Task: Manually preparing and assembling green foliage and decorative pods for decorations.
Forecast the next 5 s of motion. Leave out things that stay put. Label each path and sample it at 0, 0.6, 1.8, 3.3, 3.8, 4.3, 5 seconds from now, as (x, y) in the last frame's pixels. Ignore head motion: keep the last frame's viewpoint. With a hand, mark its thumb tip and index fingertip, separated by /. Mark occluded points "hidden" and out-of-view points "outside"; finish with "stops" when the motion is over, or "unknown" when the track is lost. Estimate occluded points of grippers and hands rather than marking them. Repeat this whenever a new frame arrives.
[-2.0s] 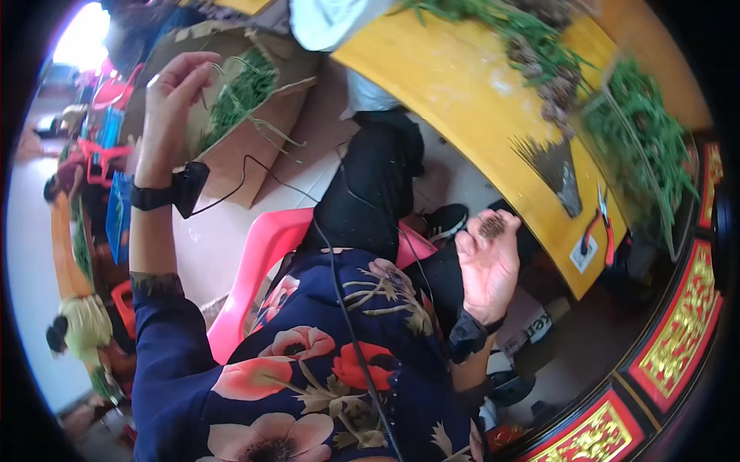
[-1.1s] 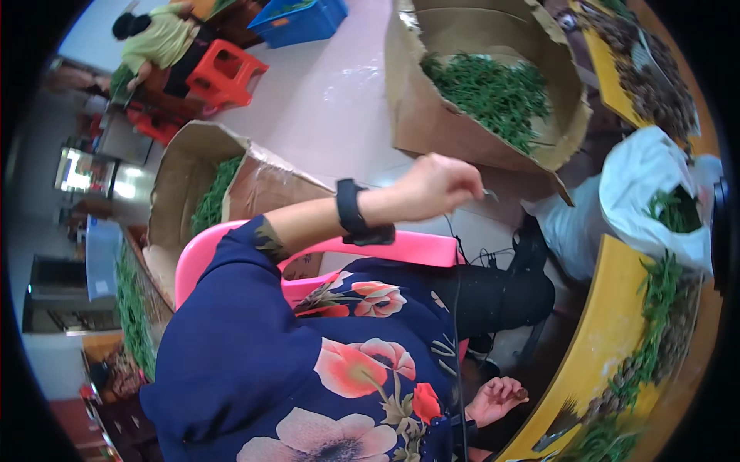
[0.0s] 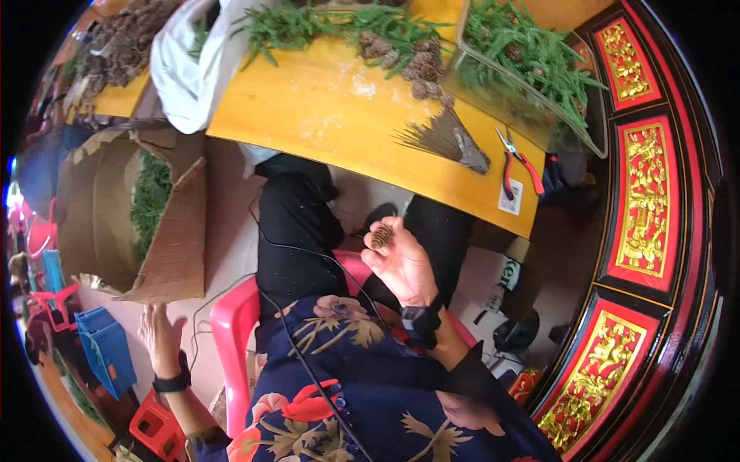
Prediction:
brown pine cone: (382, 236) (388, 243) (407, 238) (341, 245) hidden hidden hidden
left hand: (169, 313)/(161, 302) (272, 39)/(272, 17) unknown
right hand: (400, 220)/(386, 224) (411, 225)/(392, 231) (426, 218)/(415, 226) (351, 226)/(356, 221) (362, 226)/(369, 225) (355, 235)/(362, 234) (346, 241)/(354, 234)

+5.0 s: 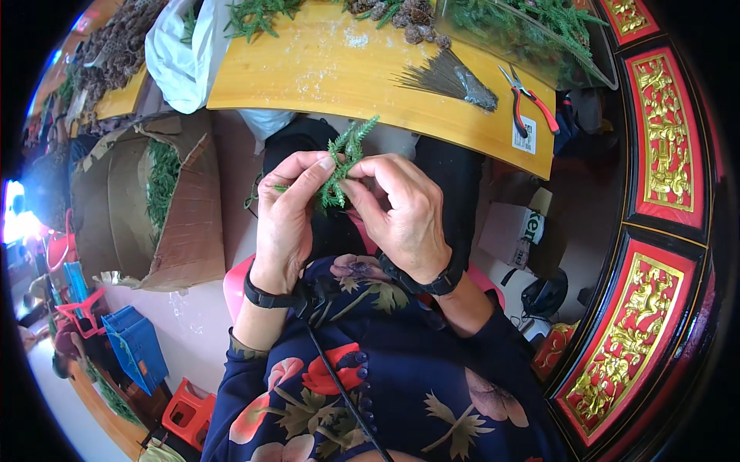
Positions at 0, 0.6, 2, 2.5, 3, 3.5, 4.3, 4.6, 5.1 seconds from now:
brown pine cone: hidden (351, 195) (357, 189) (358, 188) (366, 198) (349, 203) (340, 221) (329, 215) (327, 217)
green fir sprig: (340, 165) (352, 172) (346, 163) (352, 176) (356, 163) (353, 165) (330, 199) (314, 200) (336, 189)
left hand: (323, 163)/(332, 156) (335, 179)/(350, 166) (337, 176)/(333, 157) (336, 175)/(344, 166) (356, 178)/(356, 165) (341, 176)/(343, 171) (337, 194)/(340, 181) (321, 190)/(327, 181) (317, 189)/(321, 185)
right hand: (352, 183)/(359, 173) (358, 189)/(368, 177) (362, 197)/(362, 174) (364, 198)/(374, 186) (371, 200)/(378, 184) (374, 180)/(380, 151) (329, 173)/(327, 164) (310, 173)/(316, 167) (349, 176)/(350, 165)

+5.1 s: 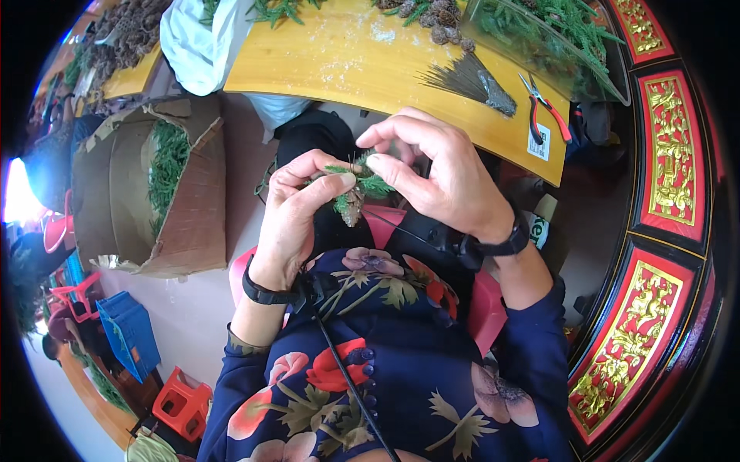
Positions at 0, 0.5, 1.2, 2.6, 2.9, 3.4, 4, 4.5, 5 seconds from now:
brown pine cone: (350, 208) (329, 219) (317, 210) (326, 207) (320, 212) (342, 206) (346, 203) (333, 212) (334, 216)
green fir sprig: (361, 180) (355, 201) (345, 195) (349, 187) (347, 193) (352, 174) (364, 181) (371, 194) (367, 195)
red and black pliers: (535, 97) (535, 97) (535, 97) (535, 97) (535, 97) (535, 97) (530, 100) (513, 122) (405, 170)
left hand: (341, 179)/(346, 175) (337, 185)/(342, 182) (329, 177)/(334, 174) (327, 172)/(337, 167) (330, 174)/(338, 167) (345, 173)/(344, 179) (347, 165)/(354, 166) (340, 167)/(350, 171) (339, 170)/(352, 173)
right hand: (376, 168)/(378, 157) (366, 176)/(361, 169) (359, 175)/(350, 160) (366, 160)/(356, 153) (366, 165)/(358, 159) (410, 125)/(422, 106) (526, 129)/(547, 117) (507, 141)/(514, 128) (425, 191)/(418, 160)

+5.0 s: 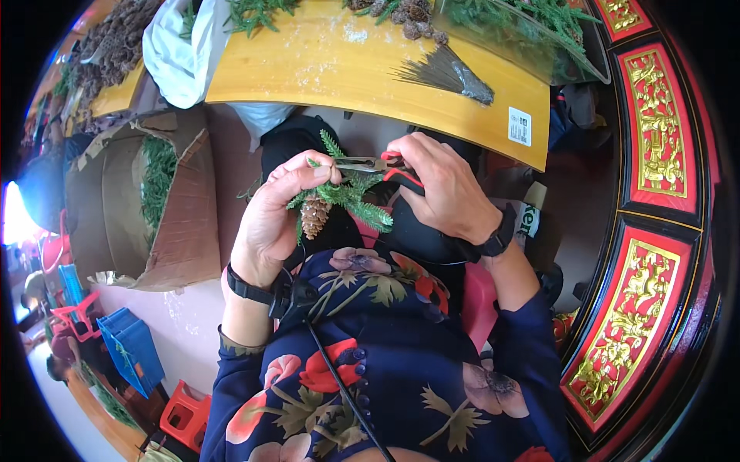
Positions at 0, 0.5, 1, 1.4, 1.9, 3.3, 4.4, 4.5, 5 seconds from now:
brown pine cone: (313, 215) (306, 217) (337, 195) (342, 191) (342, 190) (317, 178) (313, 176) (315, 176) (301, 156)
green fir sprig: (343, 192) (363, 215) (347, 172) (344, 160) (336, 157) (333, 153) (326, 151) (328, 151) (326, 164)
red and black pliers: (382, 165) (379, 165) (377, 156) (388, 163) (377, 170) (363, 165) (357, 162) (359, 161) (341, 136)
left hand: (315, 170)/(328, 171) (327, 179)/(343, 177) (335, 162)/(343, 161) (335, 157)/(341, 151) (333, 159)/(334, 156) (314, 148)/(322, 143) (311, 148)/(317, 143) (311, 147)/(317, 145) (300, 136)/(308, 141)
right hand: (405, 184)/(394, 154) (402, 164)/(387, 143) (402, 178)/(400, 165) (408, 192)/(408, 174) (403, 195)/(404, 180) (372, 190)/(378, 183) (371, 184)/(376, 174) (372, 182)/(378, 172) (379, 135)/(382, 125)

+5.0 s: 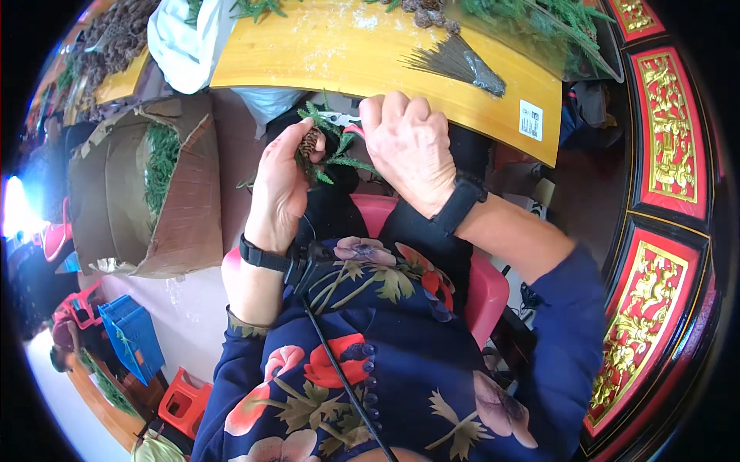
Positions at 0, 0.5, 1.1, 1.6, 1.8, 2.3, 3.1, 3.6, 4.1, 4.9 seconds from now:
brown pine cone: (308, 143) (299, 149) (313, 158) (312, 163) (311, 166) (311, 166) (310, 171) (360, 88) (413, 20) hidden
green fir sprig: (333, 152) (311, 128) (324, 129) (330, 136) (333, 140) (335, 143) (332, 147) (326, 173) (412, 12) hidden
red and black pliers: (350, 122) (351, 139) (354, 138) (358, 144) (359, 148) (359, 150) (357, 150) (360, 166) (484, 48) (553, 117)
left hand: (307, 122)/(315, 128) (291, 122)/(300, 117) (297, 135)/(308, 122) (297, 135)/(317, 127) (298, 134)/(319, 128) (295, 132)/(320, 128) (302, 142)/(306, 114) (313, 180)/(321, 167) (289, 174)/(278, 132) (257, 168)/(266, 141)
right hand: (389, 124)/(392, 114) (389, 162)/(390, 135) (371, 170)/(373, 148) (378, 178)/(371, 148) (381, 182)/(373, 154) (391, 181)/(383, 158) (396, 174)/(395, 148) (397, 186)/(396, 172) (465, 71)/(481, 68) (541, 115)/(554, 121)

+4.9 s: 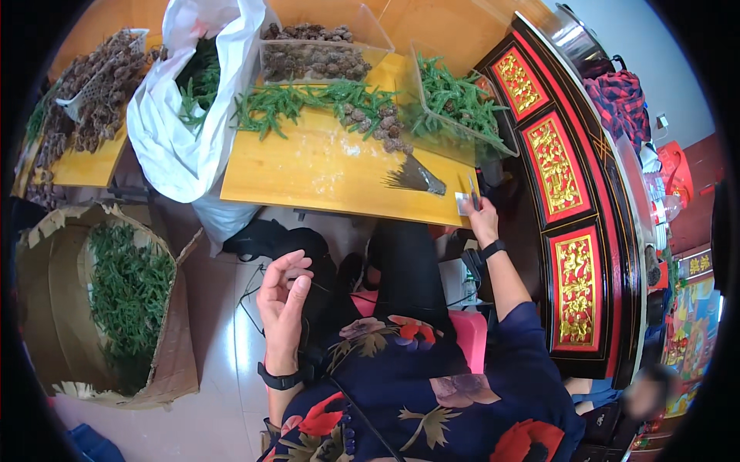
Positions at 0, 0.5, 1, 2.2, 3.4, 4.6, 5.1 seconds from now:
brown pine cone: (364, 125) (364, 125) (364, 125) (342, 193) (415, 215) (406, 220) (412, 227)
left hand: (310, 277)/(304, 254) (308, 280)/(302, 260) (350, 212)/(343, 194) (342, 198)/(334, 184) (405, 230)/(396, 202) (389, 225)/(385, 203) (391, 227)/(394, 211)
right hand: (465, 196)/(473, 196) (455, 196)/(474, 190) (416, 193)/(418, 184) (412, 181)/(414, 181) (425, 227)/(429, 220) (423, 233)/(429, 227) (419, 232)/(423, 227)

